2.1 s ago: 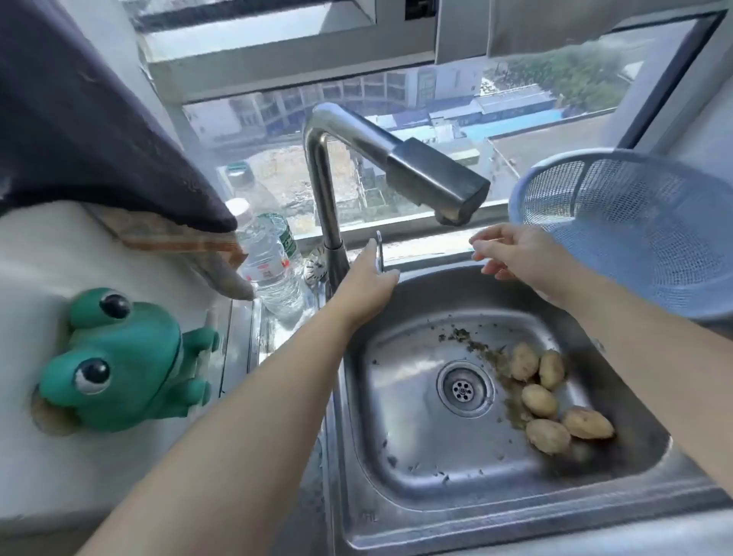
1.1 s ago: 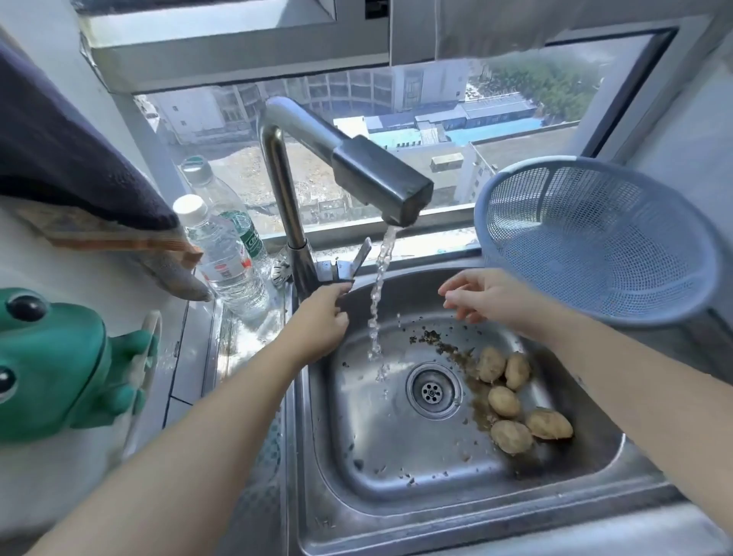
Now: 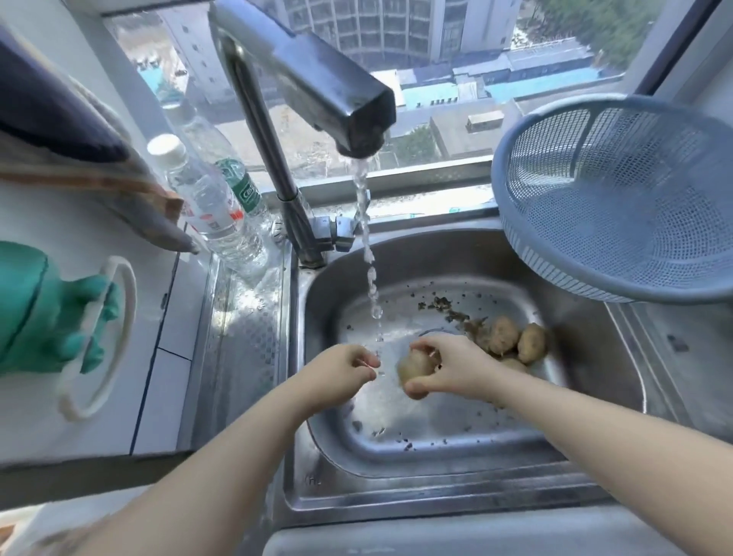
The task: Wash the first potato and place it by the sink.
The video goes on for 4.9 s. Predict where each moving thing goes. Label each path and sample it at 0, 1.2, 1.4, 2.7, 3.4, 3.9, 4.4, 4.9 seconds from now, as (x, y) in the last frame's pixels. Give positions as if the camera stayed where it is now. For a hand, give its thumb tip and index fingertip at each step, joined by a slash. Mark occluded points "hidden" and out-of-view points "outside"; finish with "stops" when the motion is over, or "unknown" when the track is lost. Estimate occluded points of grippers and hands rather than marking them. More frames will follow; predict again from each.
small yellow-brown potato: (416, 368) (362, 321) (361, 331) (364, 325) (356, 327) (348, 313) (368, 328) (362, 327)
left hand: (371, 365)/(379, 362) (358, 303)/(384, 317) (356, 313)/(384, 321) (376, 323)/(377, 298) (360, 330)/(371, 333) (374, 293)/(367, 296) (364, 329)/(384, 334) (374, 315)/(372, 313)
right hand: (405, 388)/(408, 348) (358, 314)/(352, 299) (358, 298)/(349, 309) (384, 296)/(365, 308) (341, 326)/(341, 307) (379, 286)/(352, 303) (353, 322)/(346, 308) (380, 297)/(360, 302)

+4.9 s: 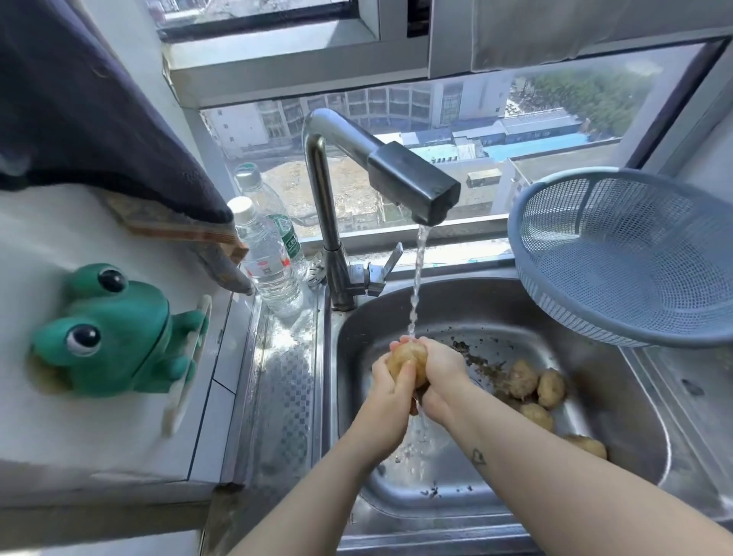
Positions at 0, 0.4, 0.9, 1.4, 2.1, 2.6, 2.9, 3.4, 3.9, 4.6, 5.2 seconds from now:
left hand: (413, 355)/(408, 353) (423, 330)/(431, 363) (385, 358)/(409, 382) (429, 357)/(424, 337) (392, 353)/(409, 350) (427, 351)/(413, 333) (402, 348)/(407, 349) (379, 333)/(397, 326) (389, 331)/(398, 331) (406, 332)/(416, 322) (378, 332)/(402, 341)
right hand: (414, 339)/(398, 343) (429, 329)/(400, 335) (394, 338)/(388, 348) (434, 345)/(408, 343) (385, 359)/(392, 337) (411, 335)/(397, 334) (399, 352)/(391, 332) (396, 336)/(378, 327) (395, 339)/(382, 333) (420, 325)/(403, 331) (389, 351)/(382, 321)

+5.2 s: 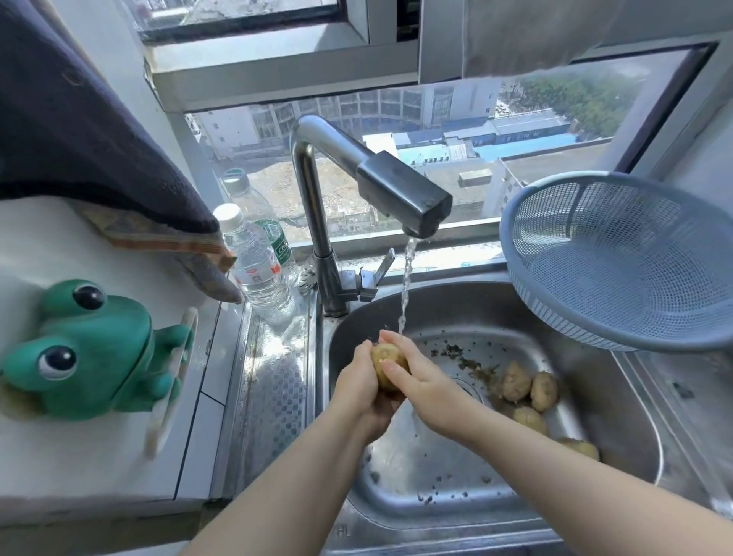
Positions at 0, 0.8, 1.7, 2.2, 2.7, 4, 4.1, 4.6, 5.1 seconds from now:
small yellow-brown potato: (388, 365) (403, 358) (403, 351) (404, 352) (398, 348) (400, 367) (405, 373) (407, 363) (407, 358)
left hand: (370, 340)/(395, 348) (423, 359)/(418, 346) (387, 350)/(415, 352) (425, 349)/(394, 326) (381, 327)/(397, 333) (383, 337)/(396, 357) (386, 347)/(395, 360) (411, 337)/(417, 348) (403, 330)/(410, 327)
right hand: (381, 360)/(374, 329) (419, 328)/(392, 344) (393, 331)/(394, 332) (421, 332)/(396, 346) (388, 354)/(384, 348) (390, 336)/(372, 367) (385, 337)/(373, 370) (415, 321)/(388, 350) (412, 318)/(389, 330)

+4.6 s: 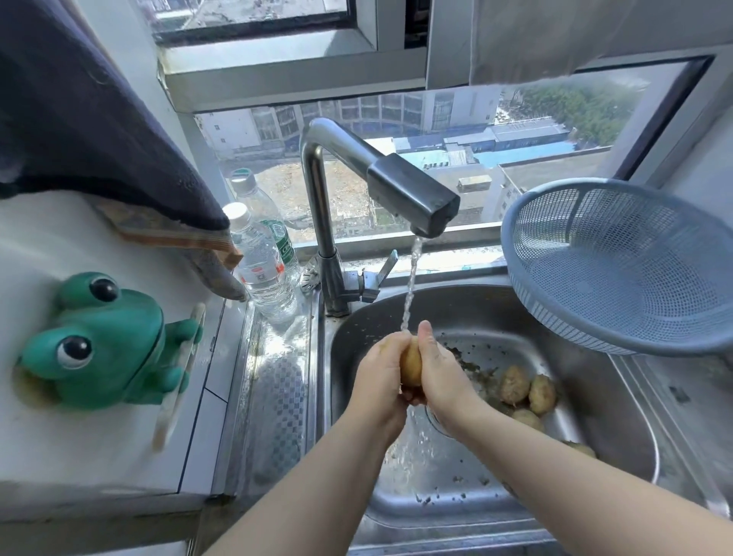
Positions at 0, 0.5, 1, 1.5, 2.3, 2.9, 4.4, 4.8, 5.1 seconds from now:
small yellow-brown potato: (410, 362) (410, 358) (387, 353) (398, 350) (406, 340) (407, 349) (399, 349) (407, 349) (404, 341)
left hand: (414, 336)/(419, 347) (406, 330)/(413, 327) (370, 332)/(397, 337) (415, 343)/(405, 325) (403, 340)/(408, 340) (395, 335)/(415, 345) (402, 317)/(400, 323) (386, 319)/(403, 315) (430, 334)/(394, 307)
right hand: (418, 321)/(390, 349) (416, 317)/(392, 329) (375, 353)/(369, 329) (410, 329)/(372, 350) (389, 323)/(387, 325) (404, 316)/(398, 343) (404, 331)/(379, 330) (398, 332)/(385, 318) (421, 320)/(391, 327)

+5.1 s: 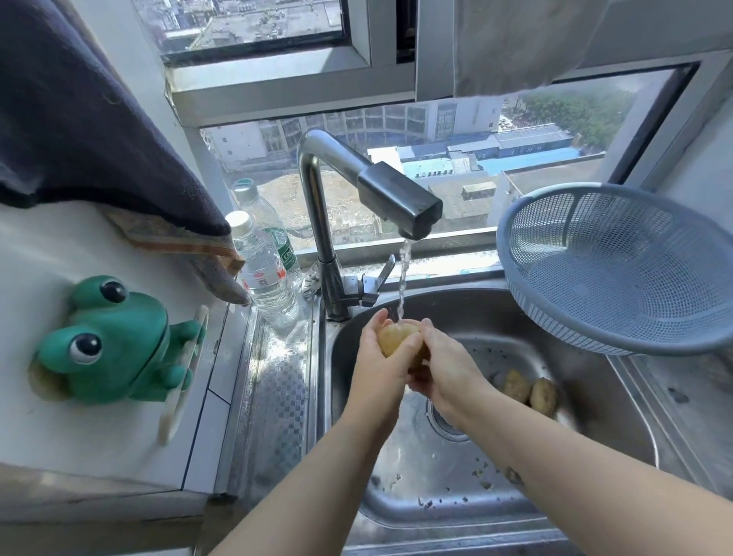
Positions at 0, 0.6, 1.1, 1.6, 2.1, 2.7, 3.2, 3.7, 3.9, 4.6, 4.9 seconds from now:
small yellow-brown potato: (400, 343) (401, 342) (410, 352) (410, 336) (395, 339) (400, 327) (380, 347) (382, 346) (398, 339) (388, 344) (383, 347)
left hand: (425, 335)/(391, 310) (387, 316)/(401, 310) (393, 324)/(406, 325) (407, 320)/(409, 305) (387, 315)/(399, 320) (428, 313)/(399, 307) (383, 320)/(394, 332) (383, 312)/(404, 334) (382, 309)/(409, 328) (383, 310)/(387, 320) (373, 327)/(385, 320)
right hand: (416, 322)/(388, 329) (403, 342)/(392, 321) (396, 345)/(391, 328) (415, 310)/(384, 332) (387, 350)/(397, 331) (426, 296)/(388, 327) (388, 346)/(378, 308) (379, 356)/(379, 312) (382, 347)/(384, 310) (388, 334)/(378, 309) (384, 355)/(383, 307)

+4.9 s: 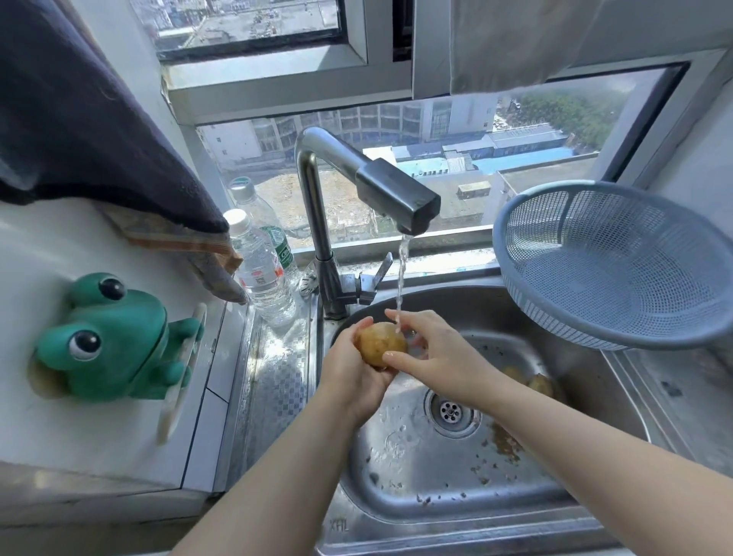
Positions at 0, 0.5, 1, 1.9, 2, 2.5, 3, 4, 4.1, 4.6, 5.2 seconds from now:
small yellow-brown potato: (381, 344) (390, 338) (415, 340) (367, 346) (361, 344) (360, 338) (395, 333) (388, 328) (397, 323) (406, 338) (305, 372)
left hand: (372, 324)/(384, 317) (376, 321)/(390, 309) (401, 311)/(418, 312) (369, 321)/(379, 318) (360, 318)/(370, 318) (358, 307)/(369, 311) (392, 317)/(422, 328) (383, 299)/(404, 303) (396, 298)/(411, 301) (414, 341)/(404, 316) (318, 378)/(297, 357)
right hand: (382, 351)/(381, 304) (404, 294)/(370, 313) (440, 304)/(400, 312) (403, 293)/(362, 304) (397, 292)/(358, 299) (395, 277)/(359, 276) (375, 354)/(369, 304) (384, 327)/(372, 300) (396, 311)/(380, 304) (409, 314)/(396, 344) (396, 398)/(400, 403)

